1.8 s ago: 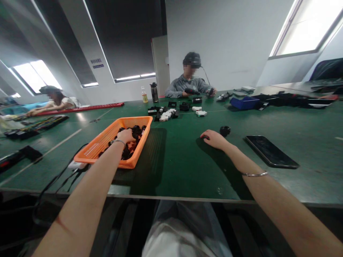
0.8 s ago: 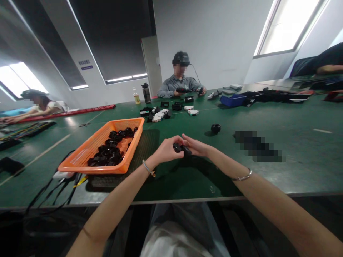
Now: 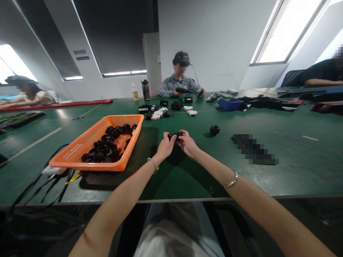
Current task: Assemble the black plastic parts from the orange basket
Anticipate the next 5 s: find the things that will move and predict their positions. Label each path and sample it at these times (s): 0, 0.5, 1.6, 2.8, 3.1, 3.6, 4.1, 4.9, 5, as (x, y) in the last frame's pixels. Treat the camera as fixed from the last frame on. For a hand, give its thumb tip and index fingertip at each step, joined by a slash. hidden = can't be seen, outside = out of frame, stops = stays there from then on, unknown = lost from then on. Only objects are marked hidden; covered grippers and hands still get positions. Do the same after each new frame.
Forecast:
right hand: (178, 137)/(178, 132) (176, 142)/(175, 134) (178, 143)/(177, 136) stops

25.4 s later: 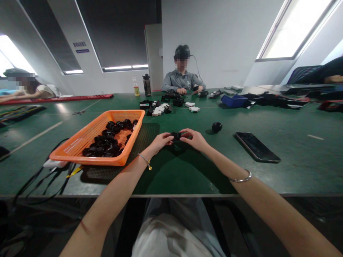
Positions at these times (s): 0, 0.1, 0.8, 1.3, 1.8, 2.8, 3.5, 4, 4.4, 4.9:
left hand: (174, 138)/(173, 135) (173, 138)/(173, 135) (173, 137)/(173, 135) (175, 140)/(174, 133) (177, 137)/(175, 138) (181, 139)/(178, 142) (184, 147)/(178, 141) (185, 141)/(182, 140) (185, 146)/(181, 137) (185, 146)/(181, 138)
right hand: (180, 140)/(178, 134) (180, 139)/(178, 135) (180, 140)/(178, 134) (179, 138)/(178, 136) (179, 138)/(177, 134) (180, 136)/(179, 136) (185, 133)/(186, 140) (184, 133)/(184, 138) (186, 133)/(187, 140) (185, 134)/(185, 138)

